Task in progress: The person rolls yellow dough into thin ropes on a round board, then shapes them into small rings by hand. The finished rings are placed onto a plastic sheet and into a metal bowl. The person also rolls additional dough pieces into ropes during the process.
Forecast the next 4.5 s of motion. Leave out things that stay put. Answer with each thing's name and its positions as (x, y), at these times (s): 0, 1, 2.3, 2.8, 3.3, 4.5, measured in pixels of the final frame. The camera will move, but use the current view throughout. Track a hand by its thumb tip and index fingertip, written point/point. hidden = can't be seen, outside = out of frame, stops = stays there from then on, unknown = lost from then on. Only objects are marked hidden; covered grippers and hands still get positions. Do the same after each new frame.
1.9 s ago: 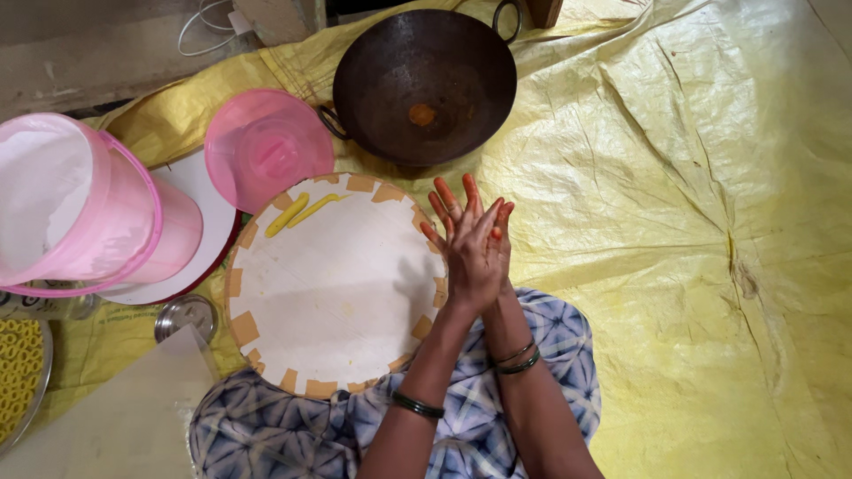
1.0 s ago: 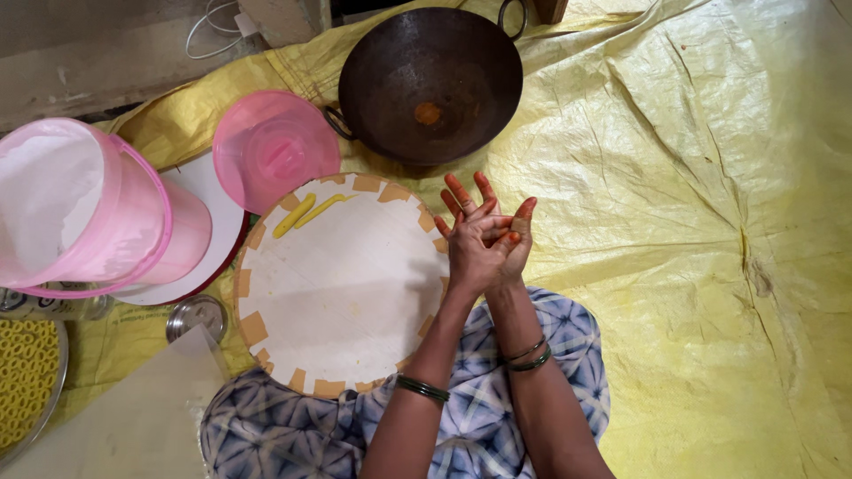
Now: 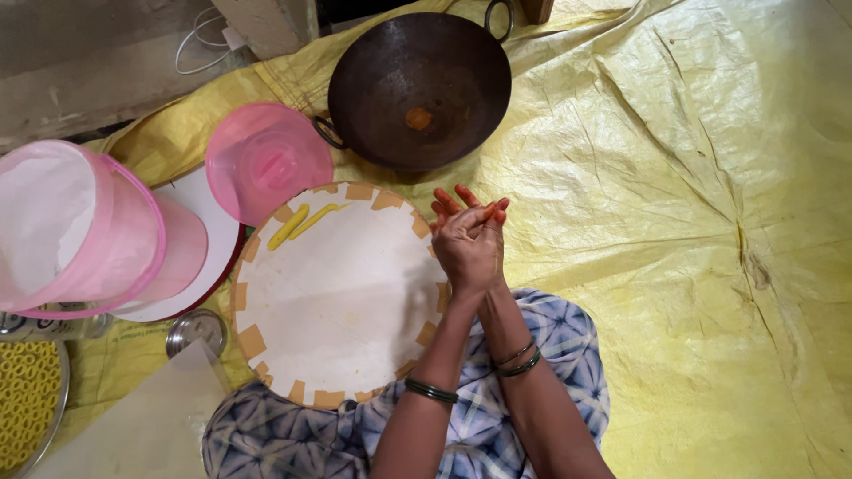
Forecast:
left hand: (498, 214)/(488, 210) (516, 218)/(498, 211) (528, 237)/(500, 234) (525, 236)/(506, 220) (522, 232)/(508, 213) (476, 269)/(479, 247)
right hand: (506, 210)/(461, 189) (516, 221)/(464, 191) (533, 220)/(459, 189) (525, 219)/(459, 187) (525, 221)/(461, 190) (523, 207)/(469, 171)

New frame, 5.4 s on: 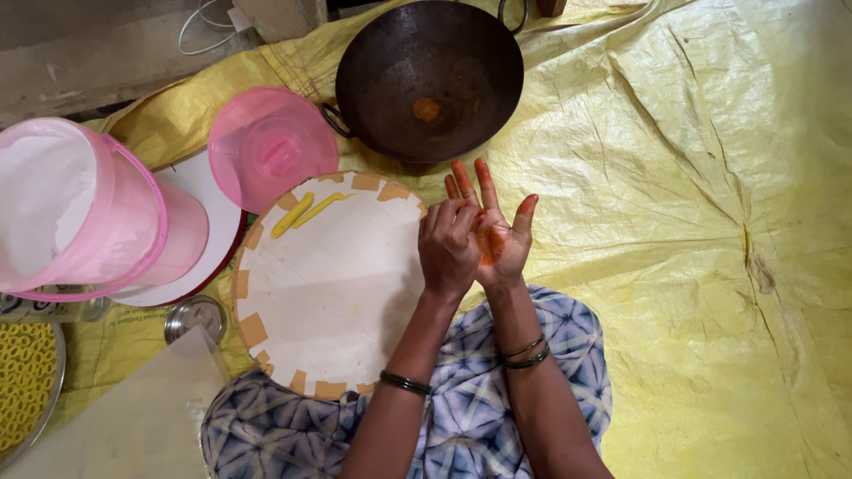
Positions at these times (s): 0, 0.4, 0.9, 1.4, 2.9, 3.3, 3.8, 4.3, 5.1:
left hand: (469, 222)/(475, 206) (459, 238)/(462, 228) (463, 235)/(463, 224) (496, 255)/(503, 246) (501, 255)/(506, 249) (512, 230)/(513, 219) (517, 249)/(511, 232) (520, 262)/(513, 239) (520, 258)/(517, 211)

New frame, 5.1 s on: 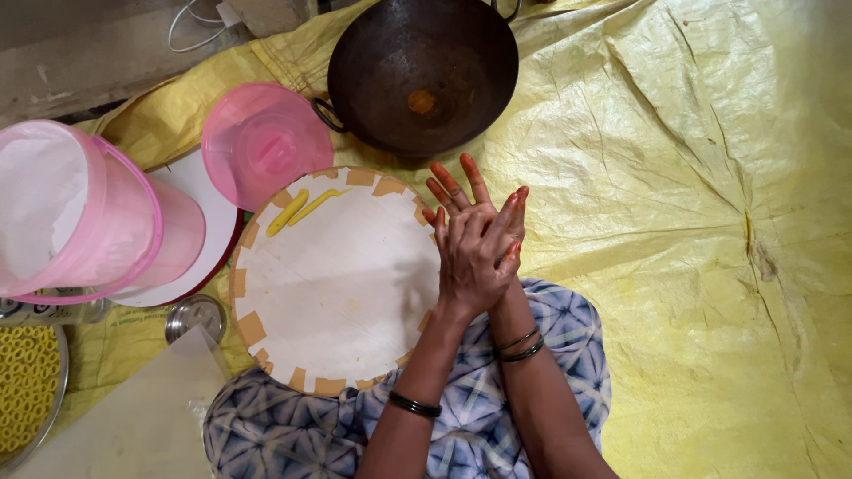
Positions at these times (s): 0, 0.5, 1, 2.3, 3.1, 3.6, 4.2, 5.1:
left hand: (516, 247)/(512, 199) (472, 242)/(454, 239) (459, 244)/(451, 221) (461, 201)/(451, 193) (445, 204)/(461, 198) (456, 220)/(466, 205) (450, 219)/(461, 203) (440, 221)/(453, 204)
right hand: (528, 193)/(465, 159) (515, 182)/(496, 189) (510, 180)/(489, 197) (568, 181)/(485, 153) (560, 185)/(478, 156) (550, 183)/(473, 155) (547, 182)/(470, 160) (546, 181)/(466, 162)

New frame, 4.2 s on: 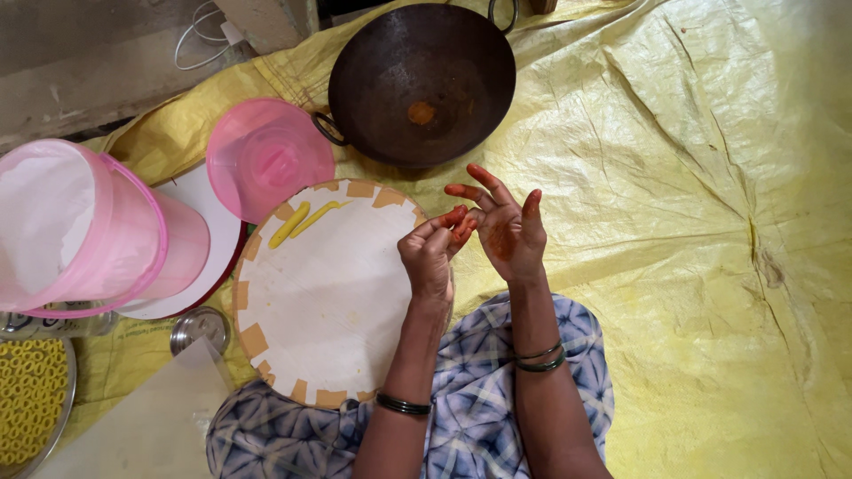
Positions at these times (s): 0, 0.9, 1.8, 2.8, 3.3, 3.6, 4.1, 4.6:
left hand: (450, 228)/(461, 212) (440, 230)/(453, 213) (442, 231)/(455, 218) (442, 231)/(457, 217) (427, 218)/(432, 209) (454, 217)/(450, 200) (449, 219)/(449, 208) (455, 218)/(462, 214)
right hand: (546, 192)/(468, 170) (544, 190)/(465, 172) (543, 191)/(464, 174) (543, 191)/(465, 174) (570, 190)/(500, 162) (569, 190)/(496, 159) (575, 190)/(498, 162) (562, 190)/(488, 163)

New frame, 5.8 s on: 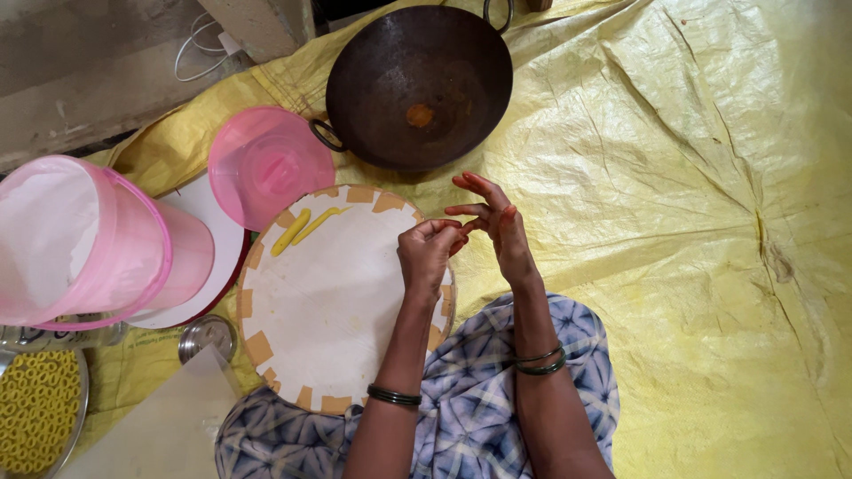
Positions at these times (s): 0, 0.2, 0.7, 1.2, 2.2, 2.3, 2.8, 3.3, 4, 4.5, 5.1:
left hand: (453, 229)/(459, 227) (454, 227)/(459, 223) (453, 229)/(452, 208) (457, 237)/(454, 223) (436, 280)/(384, 264) (489, 286)/(451, 252) (344, 295)/(287, 301) (501, 259)/(469, 231) (494, 258)/(452, 222) (336, 301)/(290, 291) (331, 303)/(298, 290)
right hand: (516, 210)/(467, 174) (526, 206)/(467, 173) (555, 198)/(482, 170) (489, 210)/(503, 178) (467, 223)/(461, 218) (464, 225)/(459, 221) (474, 218)/(468, 213) (466, 221)/(464, 210) (549, 194)/(514, 179) (474, 213)/(474, 201) (413, 255)/(409, 250)

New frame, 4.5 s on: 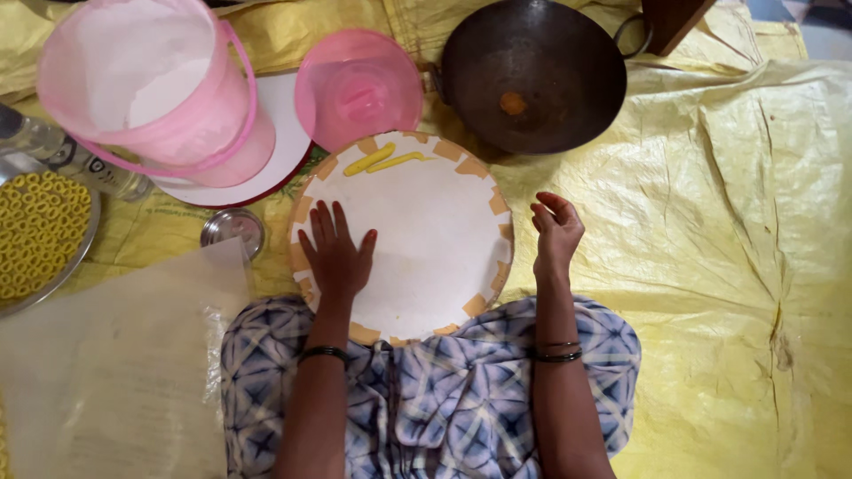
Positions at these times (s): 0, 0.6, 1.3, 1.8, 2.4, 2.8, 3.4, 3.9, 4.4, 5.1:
thin yellow dough rope: (394, 161) (394, 161) (394, 161) (394, 161) (402, 183) (424, 208) (424, 208) (424, 208) (432, 245) (438, 230)
right hand: (537, 206)/(541, 196) (469, 219)/(466, 213) (466, 222)/(461, 217) (429, 170)/(436, 154) (418, 186)/(422, 178) (481, 195)/(478, 187) (436, 165)/(437, 160) (420, 195)/(420, 178) (389, 244)/(402, 205) (395, 216)/(402, 179)

